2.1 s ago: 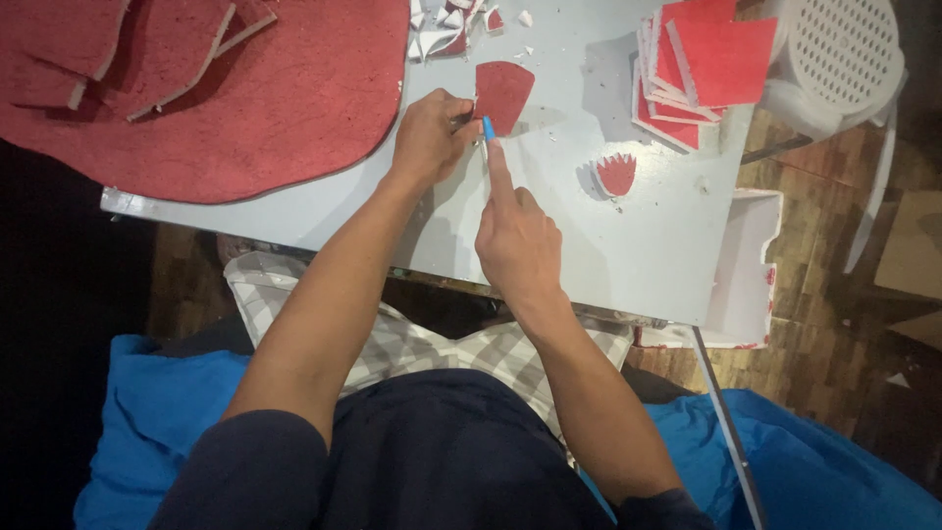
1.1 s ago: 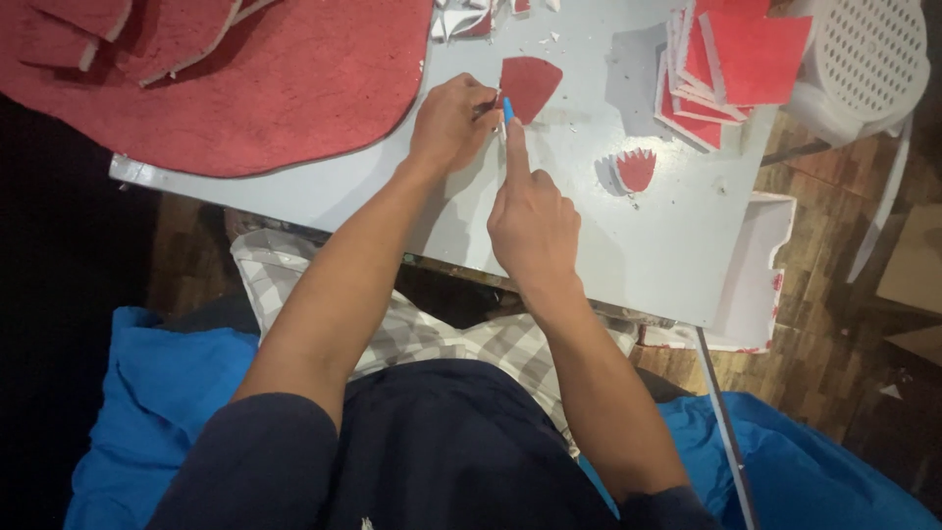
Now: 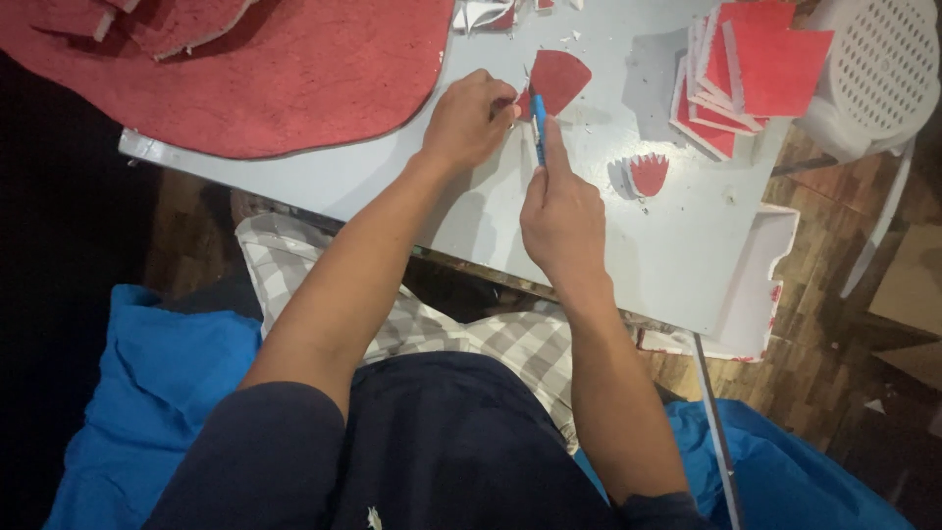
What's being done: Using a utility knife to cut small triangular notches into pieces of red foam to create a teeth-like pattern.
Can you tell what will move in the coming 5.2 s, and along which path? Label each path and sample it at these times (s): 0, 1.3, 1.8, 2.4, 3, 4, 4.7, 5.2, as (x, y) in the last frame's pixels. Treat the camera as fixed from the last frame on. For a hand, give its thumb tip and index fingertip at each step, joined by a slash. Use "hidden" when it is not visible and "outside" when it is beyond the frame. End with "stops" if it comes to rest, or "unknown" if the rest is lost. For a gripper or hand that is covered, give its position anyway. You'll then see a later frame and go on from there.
blue utility knife: (539, 118) (528, 105) (525, 106) (526, 109) (611, 129) (601, 130) (549, 126) (549, 130)
left hand: (516, 104)/(518, 107) (511, 103)/(510, 108) (512, 113)/(508, 106) (510, 109)/(510, 106) (517, 112)/(515, 106) (514, 86)/(518, 74) (516, 89)/(516, 80) (521, 84)/(517, 86)
right hand: (544, 175)/(548, 118) (536, 167)/(535, 108) (533, 168)/(532, 116) (540, 175)/(534, 119) (584, 167)/(594, 131) (591, 165)/(601, 143) (548, 176)/(568, 127) (551, 180)/(565, 129)

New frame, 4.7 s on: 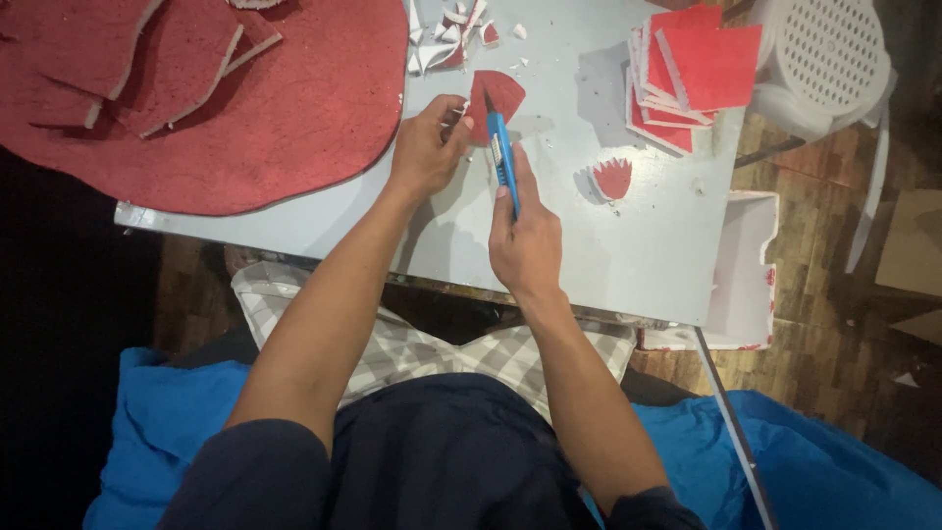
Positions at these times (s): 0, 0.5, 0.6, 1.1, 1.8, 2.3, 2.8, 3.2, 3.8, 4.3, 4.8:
blue utility knife: (500, 147) (501, 150) (500, 150) (504, 149) (496, 136) (497, 139) (491, 129) (496, 139) (552, 144) (494, 159) (492, 155)
fan-shaped red foam piece: (493, 103) (493, 104) (493, 104) (495, 103) (496, 104) (496, 108) (497, 107) (496, 107) (478, 108) stops
right hand: (506, 193)/(518, 146) (510, 196)/(516, 148) (509, 198)/(514, 150) (517, 195)/(518, 147) (508, 186)/(509, 136) (512, 189)/(510, 146) (505, 175)/(503, 134) (512, 180)/(508, 139) (558, 184)/(566, 149) (507, 208)/(504, 169) (500, 204)/(499, 162)

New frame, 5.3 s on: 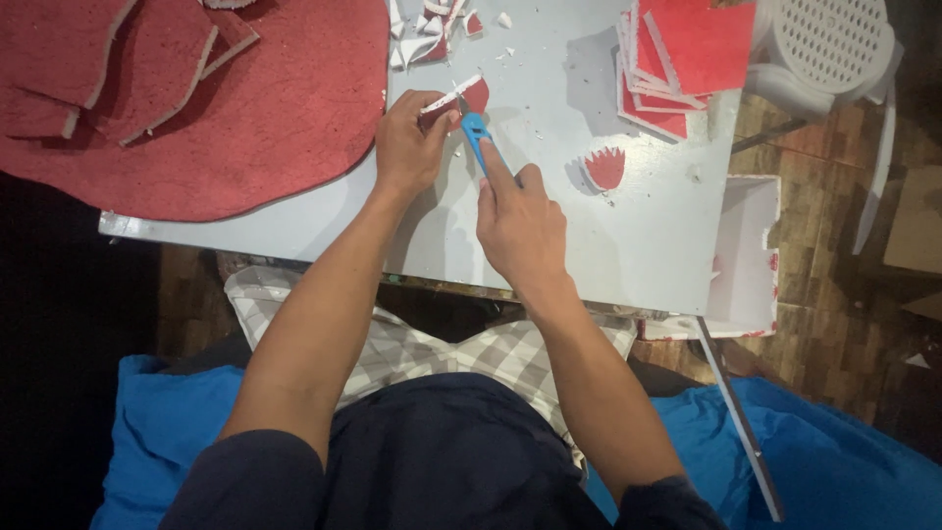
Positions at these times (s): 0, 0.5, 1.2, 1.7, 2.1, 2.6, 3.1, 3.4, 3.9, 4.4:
blue utility knife: (475, 138) (476, 131) (543, 107) (551, 106) (543, 126) (484, 157) (469, 137) (476, 157) (518, 150) (496, 134)
fan-shaped red foam piece: (461, 102) (457, 99) (481, 136) (485, 139) (478, 108) (475, 100) (475, 102) (470, 103) (472, 127) (473, 126)
left hand: (458, 107)/(453, 105) (454, 109)/(445, 103) (463, 116)/(468, 121) (468, 133)/(470, 129) (457, 118)/(452, 103) (461, 115)/(452, 105) (457, 124)/(450, 113) (449, 112)/(448, 103) (454, 120)/(454, 104) (455, 123)/(464, 111)
right hand: (487, 186)/(485, 142) (490, 174)/(492, 127) (499, 143)/(513, 146) (507, 141)/(520, 144) (530, 164)/(521, 155) (492, 199)/(491, 148) (487, 186)/(473, 141) (488, 206)/(480, 156) (524, 189)/(530, 146) (508, 171)/(506, 132)

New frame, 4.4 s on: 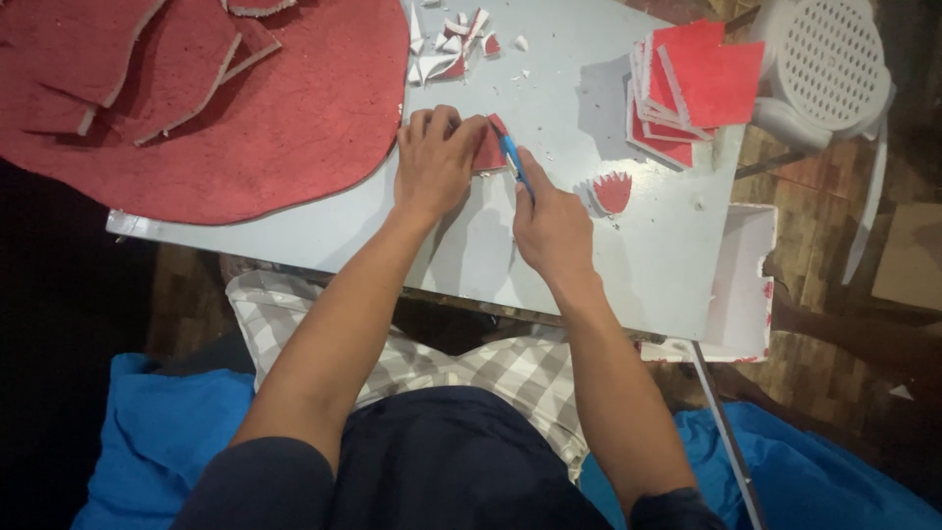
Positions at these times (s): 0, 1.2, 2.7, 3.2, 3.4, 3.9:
blue utility knife: (512, 155) (567, 211) (557, 139) (517, 166) (509, 164) (507, 163)
fan-shaped red foam piece: (487, 144) (480, 149) (496, 111) (504, 119) stops
left hand: (470, 140)/(480, 129) (480, 157)/(469, 130) (481, 122)/(477, 114) (486, 130)/(483, 121) stops
right hand: (522, 192)/(521, 153) (563, 239)/(568, 241) (550, 173)/(537, 173) (515, 219)/(531, 165) (510, 217)/(523, 162) (508, 216)/(519, 161)

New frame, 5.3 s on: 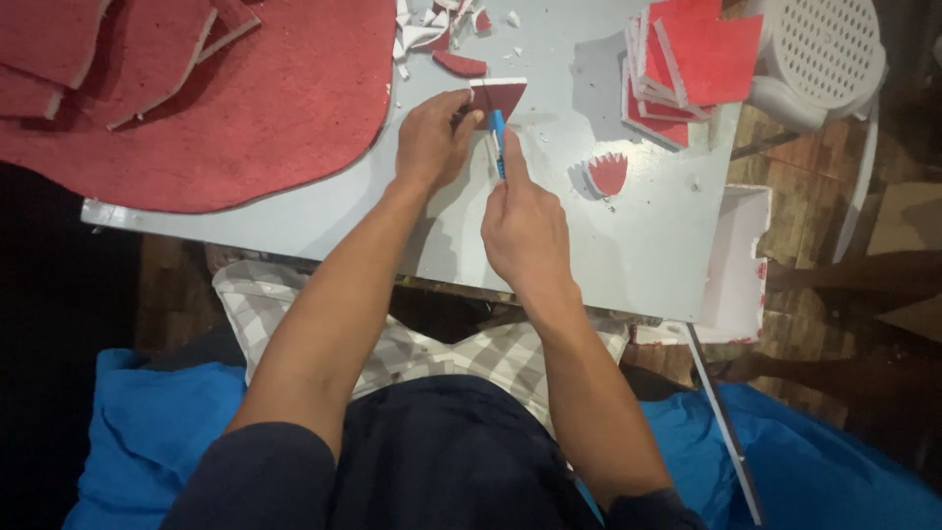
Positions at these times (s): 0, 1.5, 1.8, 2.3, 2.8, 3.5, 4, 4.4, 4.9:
right hand: (505, 188)/(508, 130) (505, 172)/(503, 118) (507, 184)/(507, 127) (505, 179)/(500, 121) (500, 175)/(499, 121) (506, 183)/(499, 129) (525, 191)/(517, 126) (521, 187)/(512, 126) (503, 180)/(500, 119)

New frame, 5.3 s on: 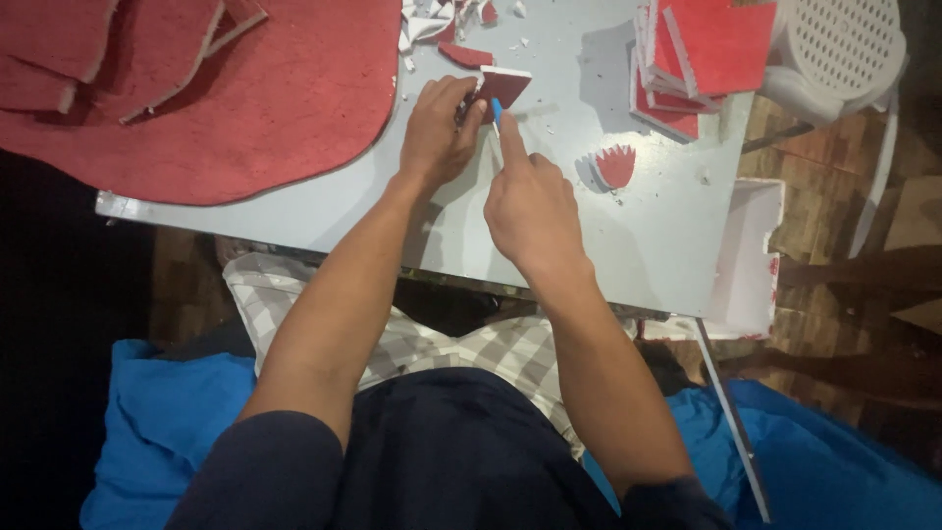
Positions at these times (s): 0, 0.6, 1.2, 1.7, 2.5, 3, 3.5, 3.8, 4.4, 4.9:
blue utility knife: (496, 115) (533, 121) (518, 130) (512, 129) (512, 128) (506, 111) stops
right hand: (507, 172)/(504, 113) (544, 167)/(549, 113) (528, 183)/(529, 125) (526, 182)/(523, 123) (525, 184)/(521, 123) (519, 171)/(514, 108) (520, 179)/(516, 120) (519, 170)/(511, 110) (523, 176)/(518, 121) (519, 173)/(514, 114)

